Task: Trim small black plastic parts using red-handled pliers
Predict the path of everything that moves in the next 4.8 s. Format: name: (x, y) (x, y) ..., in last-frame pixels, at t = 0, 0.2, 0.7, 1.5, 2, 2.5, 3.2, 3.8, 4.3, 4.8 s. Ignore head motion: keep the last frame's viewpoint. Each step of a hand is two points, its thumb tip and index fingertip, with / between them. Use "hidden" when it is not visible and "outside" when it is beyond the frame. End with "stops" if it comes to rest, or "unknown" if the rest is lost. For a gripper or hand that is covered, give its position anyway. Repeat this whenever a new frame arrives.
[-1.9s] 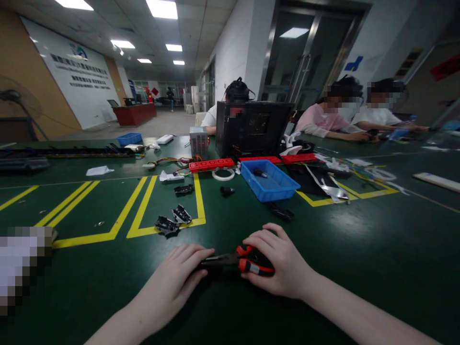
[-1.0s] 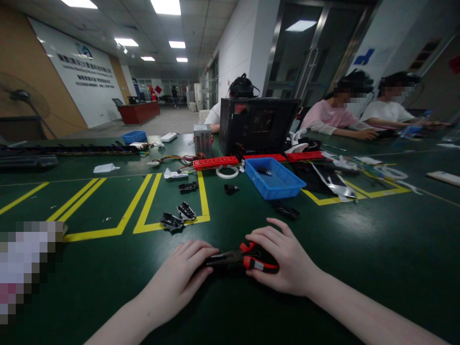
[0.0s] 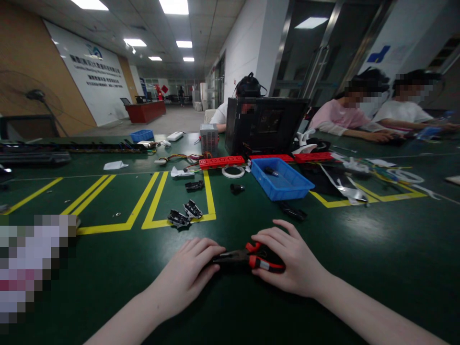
small black plastic part: (218, 261) (219, 260) (219, 260) (219, 260) (218, 260) (218, 260) (209, 255) stops
left hand: (216, 262)/(229, 254) (216, 263)/(229, 253) (217, 264)/(229, 253) (216, 266)/(228, 253) (216, 265)/(228, 252) (215, 264)/(228, 252) (214, 260)/(223, 256) (214, 262)/(212, 256) stops

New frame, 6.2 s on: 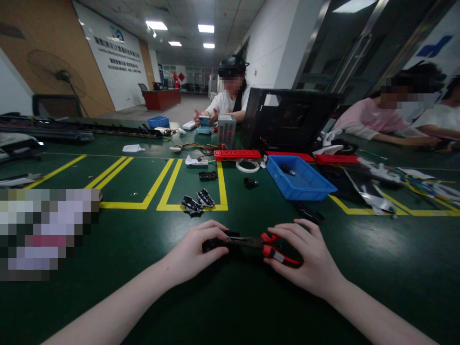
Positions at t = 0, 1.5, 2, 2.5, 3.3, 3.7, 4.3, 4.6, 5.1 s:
left hand: (226, 249)/(231, 245) (225, 245)/(235, 239) (225, 244)/(236, 238) (222, 243)/(241, 232) (223, 247)/(239, 238) (222, 250)/(236, 241) (224, 250)/(236, 243) (224, 250)/(237, 240) (224, 249)/(238, 239)
right hand: (270, 254)/(269, 231) (267, 256)/(267, 236) (268, 256)/(267, 235) (267, 257)/(267, 239) stops

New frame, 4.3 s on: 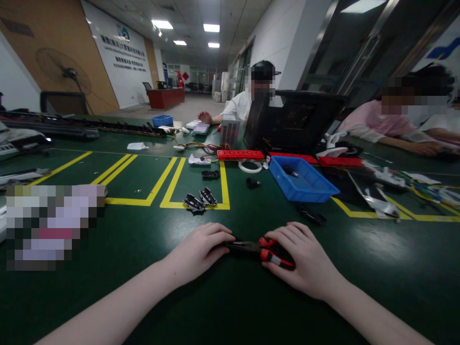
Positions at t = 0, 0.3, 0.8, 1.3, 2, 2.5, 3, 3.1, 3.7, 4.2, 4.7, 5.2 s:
left hand: (225, 249)/(237, 242) (226, 248)/(239, 239) (225, 247)/(240, 238) (226, 249)/(239, 240) (227, 250)/(231, 248) stops

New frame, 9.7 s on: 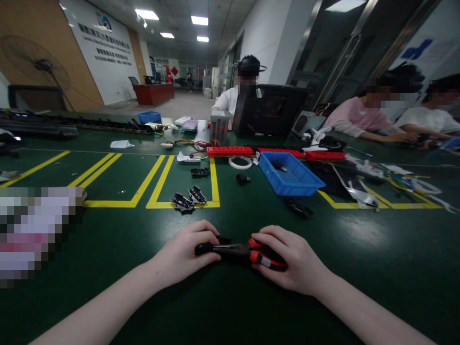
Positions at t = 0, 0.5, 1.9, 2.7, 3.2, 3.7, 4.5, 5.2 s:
left hand: (218, 254)/(220, 251) (217, 252)/(221, 250) (215, 244)/(217, 242) stops
right hand: (259, 260)/(252, 238) (259, 258)/(253, 237) (260, 252)/(256, 231) (259, 256)/(255, 236) (260, 255)/(256, 234) (257, 254)/(254, 232) stops

